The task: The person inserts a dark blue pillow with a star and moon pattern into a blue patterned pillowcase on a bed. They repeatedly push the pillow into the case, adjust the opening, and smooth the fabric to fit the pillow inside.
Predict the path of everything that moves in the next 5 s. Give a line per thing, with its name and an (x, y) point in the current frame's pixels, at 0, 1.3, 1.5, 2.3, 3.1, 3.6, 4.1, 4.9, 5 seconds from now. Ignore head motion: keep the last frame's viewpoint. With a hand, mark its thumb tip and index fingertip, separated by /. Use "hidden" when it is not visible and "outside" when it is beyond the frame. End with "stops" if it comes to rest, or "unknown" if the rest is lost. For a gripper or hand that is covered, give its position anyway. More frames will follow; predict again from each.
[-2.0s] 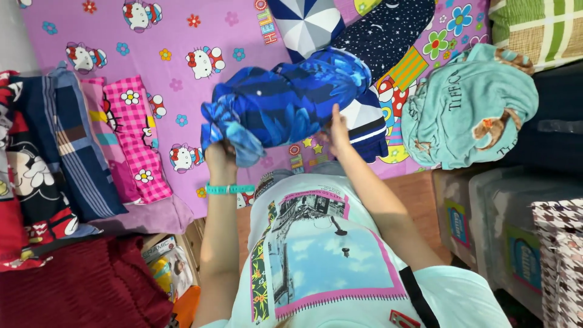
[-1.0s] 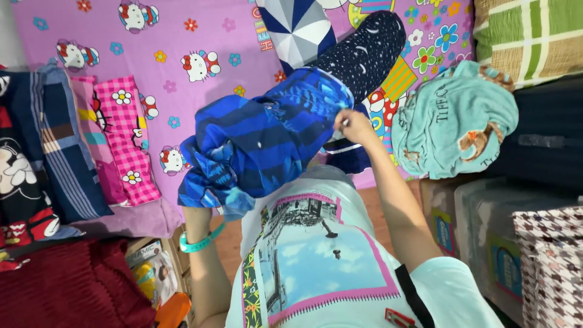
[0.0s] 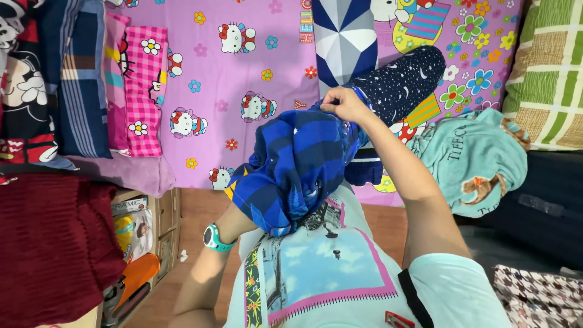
blue patterned pillowcase: (299, 164) (283, 127) (291, 106) (303, 109) (297, 94) (298, 112) (304, 146) (313, 137) (311, 143)
dark blue star and moon pillow: (396, 84) (394, 82) (402, 78) (415, 87) (407, 85) (406, 85) (394, 93) (389, 86) (385, 87)
left hand: (277, 214)/(277, 196) (235, 145)/(233, 140) (230, 121)/(230, 115) (231, 108)/(236, 108) (235, 91)/(235, 89) (281, 129)/(280, 122) (290, 167)/(294, 164) (303, 178)/(305, 173) (299, 176)/(305, 170)
right hand: (322, 106)/(326, 105) (291, 127)/(298, 120) (291, 131)/(291, 130) (355, 131)/(360, 132) (347, 140)/(347, 147) (338, 97)/(340, 85) (319, 107)/(322, 98) (332, 100)/(327, 96) (326, 112)/(328, 106)

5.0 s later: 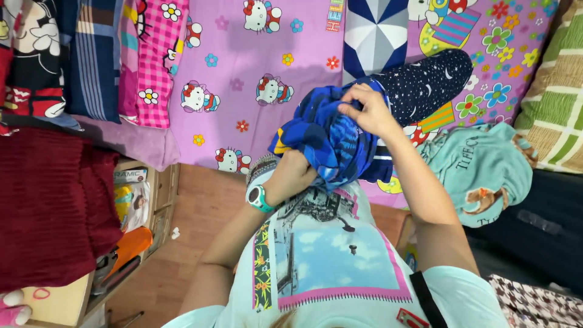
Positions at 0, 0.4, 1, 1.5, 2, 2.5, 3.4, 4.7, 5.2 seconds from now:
blue patterned pillowcase: (332, 135) (318, 119) (319, 94) (315, 110) (344, 153) (342, 140) (332, 98) (328, 91) (309, 99)
dark blue star and moon pillow: (424, 87) (416, 88) (432, 83) (429, 84) (439, 83) (437, 84) (424, 82) (413, 86) (417, 94)
left hand: (319, 167)/(325, 161) (287, 127)/(287, 135) (273, 78)/(272, 86) (280, 111)/(285, 109) (352, 192)/(361, 171) (326, 183)/(321, 178) (288, 82)/(277, 90) (301, 87)/(297, 84) (266, 76)/(263, 82)
right hand: (349, 107)/(352, 100) (361, 112)/(364, 110) (337, 154)/(342, 156) (345, 162)/(341, 159) (328, 138)/(329, 128) (358, 91)/(363, 84) (318, 173)/(331, 163) (324, 154)/(330, 159) (358, 155)/(360, 154)

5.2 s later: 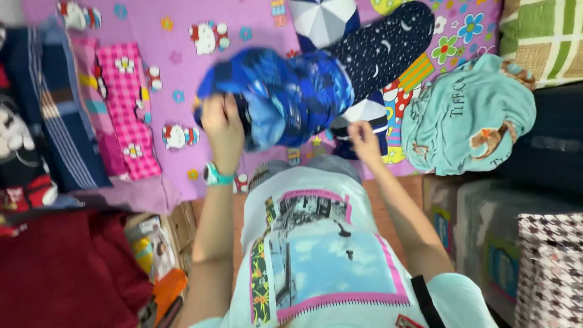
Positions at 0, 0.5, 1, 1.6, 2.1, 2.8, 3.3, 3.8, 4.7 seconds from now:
blue patterned pillowcase: (278, 96) (284, 117) (298, 129) (316, 135) (319, 145) (269, 121) (253, 133) (231, 130) (219, 68)
dark blue star and moon pillow: (383, 50) (386, 35) (408, 28) (441, 15) (446, 18) (428, 27) (392, 21) (378, 39) (378, 69)
left hand: (226, 91)/(227, 97) (240, 147)/(235, 139) (296, 181)/(293, 163) (309, 193)/(308, 176) (311, 206)/(313, 193) (208, 164)/(207, 163) (115, 176)/(122, 193) (127, 152)/(143, 163) (206, 108)/(201, 93)
right hand: (351, 126)/(353, 124) (320, 106)/(321, 110) (321, 78)/(327, 77) (389, 51)/(392, 51) (357, 65)/(358, 62) (376, 71)/(377, 78) (394, 50)/(396, 55) (335, 109)/(335, 108) (320, 65)/(311, 65)

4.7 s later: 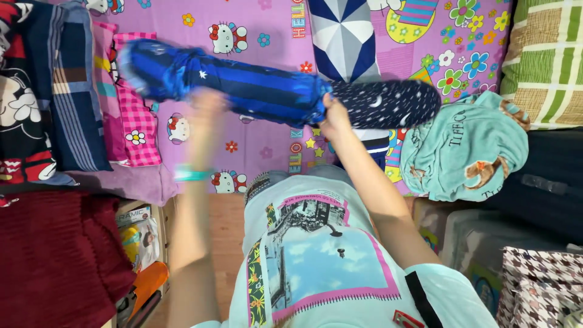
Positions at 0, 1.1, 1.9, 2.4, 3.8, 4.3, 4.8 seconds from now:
blue patterned pillowcase: (232, 84) (231, 85) (196, 65) (176, 62) (197, 62) stops
dark blue star and moon pillow: (381, 105) (311, 146) (276, 135) (241, 163) (266, 142) (266, 146) (298, 159)
left hand: (215, 119)/(212, 104) (249, 142)/(248, 118) (217, 130)/(207, 119) (184, 119)/(183, 107) (224, 136)/(221, 130) (233, 108)/(231, 108) (247, 105)/(244, 98)
right hand: (327, 93)/(319, 92) (304, 119)/(307, 115) (281, 63)/(277, 57) (224, 106)/(229, 98) (294, 188)/(268, 180) (280, 195)/(261, 188) (269, 102)/(253, 73)

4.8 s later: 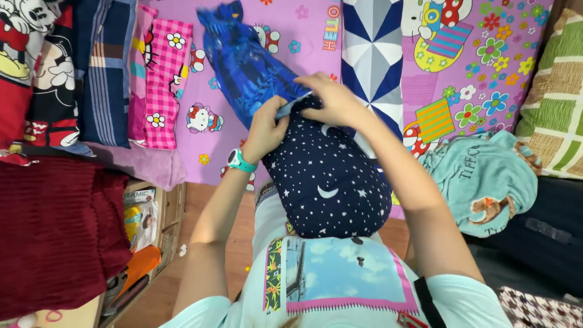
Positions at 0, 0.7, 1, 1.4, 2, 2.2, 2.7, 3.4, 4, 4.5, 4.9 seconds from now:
blue patterned pillowcase: (251, 68) (259, 97) (257, 103) (257, 84) (283, 98) (293, 91) (313, 77) (306, 102) (283, 106) (270, 84) (316, 157)
dark blue star and moon pillow: (326, 178) (314, 191) (325, 188) (347, 169) (372, 189) (375, 175) (357, 152) (360, 184) (381, 185) (449, 119) (437, 116)
left hand: (287, 116)/(286, 109) (251, 174)/(252, 171) (251, 156)/(255, 155) (292, 113)/(289, 111) (335, 140)/(336, 133) (337, 141)/(335, 134) (302, 131)/(298, 127) (341, 148)/(335, 144) (276, 107)/(271, 116) (309, 135)/(307, 142) (279, 164)/(276, 167)
right hand: (309, 117)/(300, 87) (317, 149)/(317, 144) (339, 150)/(333, 141) (371, 230)/(364, 185) (350, 152)/(358, 147) (358, 135)/(361, 127) (380, 103)/(378, 97) (346, 136)/(350, 130) (326, 182)/(330, 172) (398, 143)/(403, 138) (414, 142)/(412, 133)

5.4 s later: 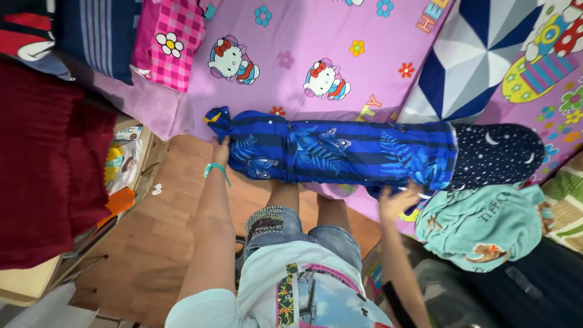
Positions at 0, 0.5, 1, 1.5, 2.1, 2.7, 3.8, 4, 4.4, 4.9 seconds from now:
blue patterned pillowcase: (337, 151) (335, 147) (342, 146) (345, 143) (382, 160) (382, 164) (383, 187) (362, 184) (352, 181) (358, 173)
dark blue star and moon pillow: (496, 156) (496, 156) (496, 156) (489, 152) (504, 164) (501, 167) (489, 205) (485, 201) (489, 206) (517, 194)
left hand: (230, 129)/(216, 129) (231, 145)/(234, 147) (244, 154)/(242, 149) (269, 151)/(260, 140) (312, 175)/(293, 153) (296, 168)/(289, 164) (324, 202)/(321, 202) (300, 187)/(284, 191) (259, 120)/(273, 128) (254, 132)/(263, 137)
right hand: (388, 185)/(415, 177) (301, 179)/(310, 161) (306, 182)/(309, 167) (282, 171)/(291, 153) (303, 140)/(305, 123) (304, 142)/(309, 124) (355, 198)/(355, 201) (369, 194)/(370, 202) (344, 201)/(339, 204) (376, 202)/(374, 202)

